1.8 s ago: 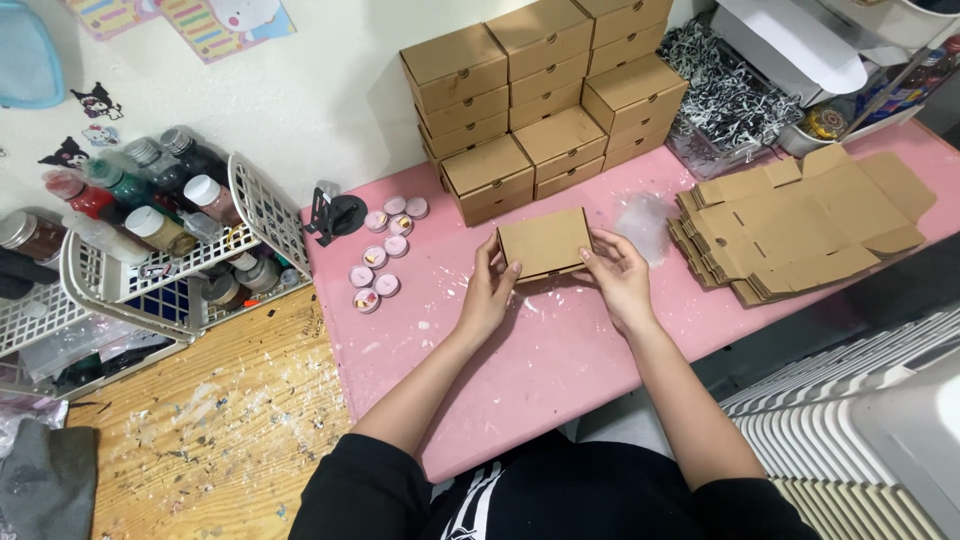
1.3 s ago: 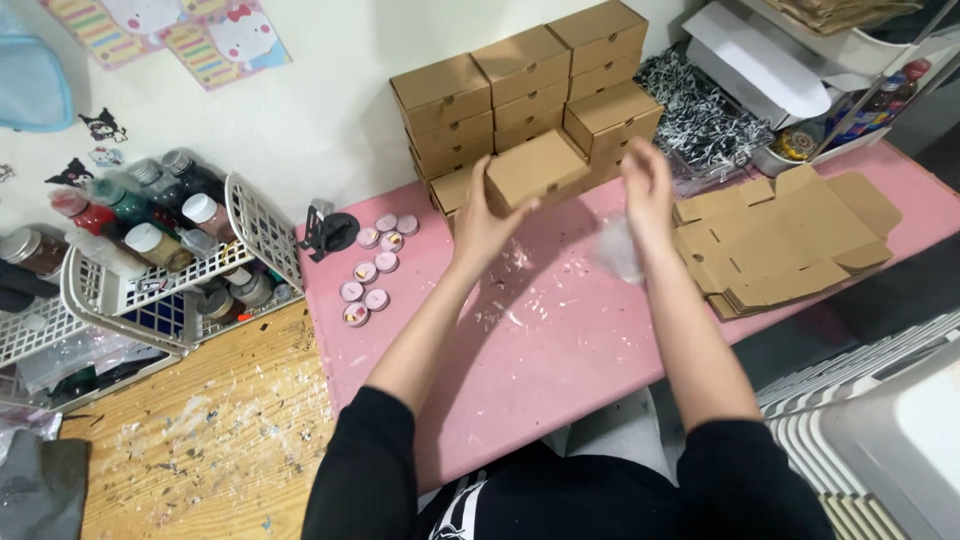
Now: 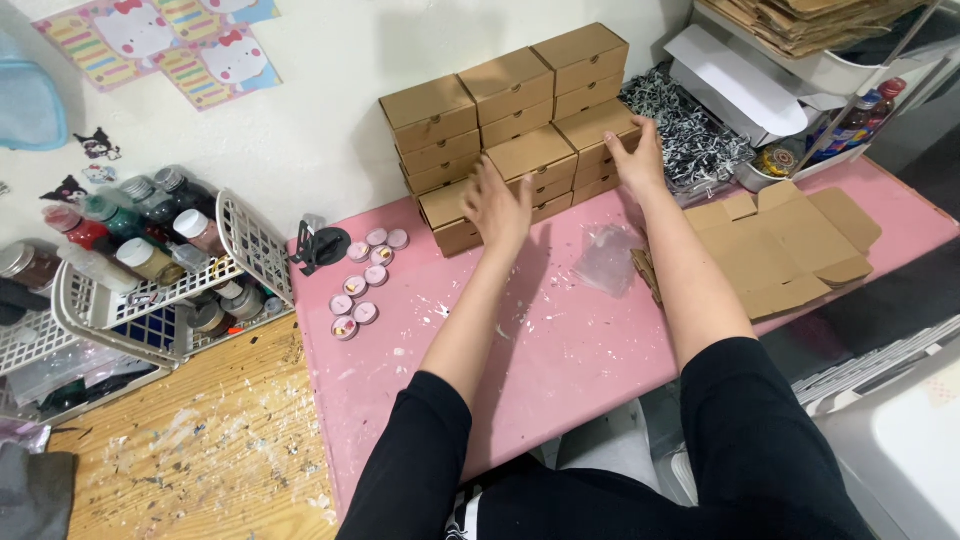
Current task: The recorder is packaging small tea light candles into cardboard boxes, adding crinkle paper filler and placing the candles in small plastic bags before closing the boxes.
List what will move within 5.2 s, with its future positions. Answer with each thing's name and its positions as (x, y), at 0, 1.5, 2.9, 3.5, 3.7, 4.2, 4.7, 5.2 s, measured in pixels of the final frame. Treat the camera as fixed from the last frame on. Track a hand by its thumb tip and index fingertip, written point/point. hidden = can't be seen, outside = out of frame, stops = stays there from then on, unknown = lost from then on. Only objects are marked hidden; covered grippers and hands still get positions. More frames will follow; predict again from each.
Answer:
foldable cardboard box with open lid: (765, 247) (780, 252) (504, 272) (528, 311) (527, 315) (533, 312) (527, 288) (524, 274)
left hand: (528, 176)/(479, 157) (664, 275)/(665, 259) (479, 307)/(452, 246) (505, 354)/(490, 281) (510, 360)/(493, 280) (482, 423)/(485, 277) (509, 349)/(480, 281) (514, 332)/(469, 282)
right hand: (606, 136)/(634, 117) (687, 243)/(690, 241) (608, 317)/(619, 259) (567, 374)/(584, 285) (564, 370)/(573, 295) (573, 354)/(584, 287) (568, 348)/(577, 282) (549, 339)/(587, 276)

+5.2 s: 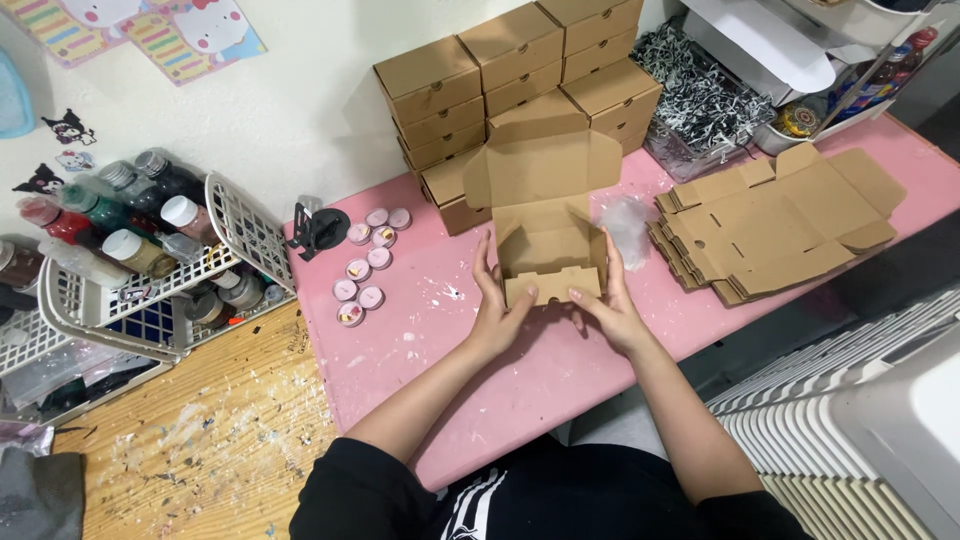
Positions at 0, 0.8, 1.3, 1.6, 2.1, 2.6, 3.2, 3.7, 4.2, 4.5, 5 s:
foldable cardboard box with open lid: (546, 225) (551, 234) (545, 255) (538, 269) (509, 222) (513, 231) stops
closed brown cardboard box: (614, 91) (614, 91) (614, 91) (614, 91) (614, 91) (614, 91) (614, 91) (614, 91) (614, 91) (614, 91) (675, 122)
handful of black and white crinkle paper: hidden hidden hidden hidden hidden hidden hidden (722, 74) (711, 46) outside outside
left hand: (536, 287)/(488, 238) (518, 289)/(495, 253) (513, 269)/(514, 263) (497, 259)/(481, 249) (481, 234)/(455, 217) (456, 224)/(403, 215) (695, 123)/(699, 78) (697, 79)/(715, 68) (711, 37)/(720, 26) outside outside
right hand: (571, 292)/(606, 228) (577, 280)/(595, 240) (586, 262)/(577, 261) (572, 252)/(580, 225) (540, 208)/(547, 187) (600, 178)/(614, 155) (729, 86)/(728, 76) (705, 119)/(716, 85) (697, 106)/(704, 96) (700, 118)/(724, 80) (704, 103)/(709, 92)

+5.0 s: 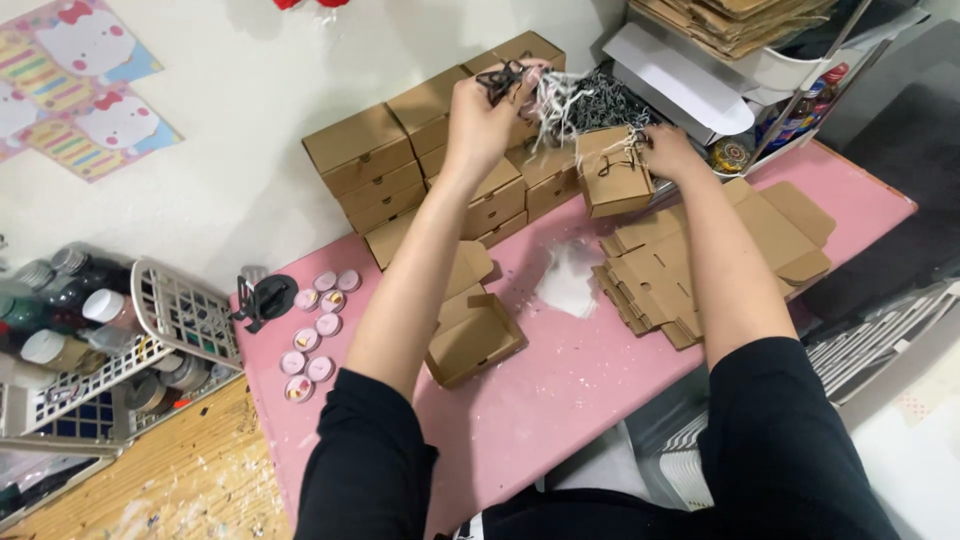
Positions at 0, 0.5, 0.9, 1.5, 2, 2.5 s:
closed brown cardboard box: (614, 170) (581, 195) (581, 195) (581, 195) (574, 160) (477, 174)
handful of black and white crinkle paper: (537, 94) (456, 223) (438, 314) (461, 344) (450, 338) (450, 338)
left hand: (534, 71)/(543, 62) (461, 200)/(471, 192) (435, 295)/(439, 286) (492, 314)/(496, 283) (518, 229)/(487, 183) (481, 219)/(405, 161)
right hand: (640, 148)/(644, 137) (654, 144)/(647, 132) (670, 110)/(674, 109) (599, 153)/(603, 131) (599, 145)/(606, 135) (528, 148)/(525, 148)

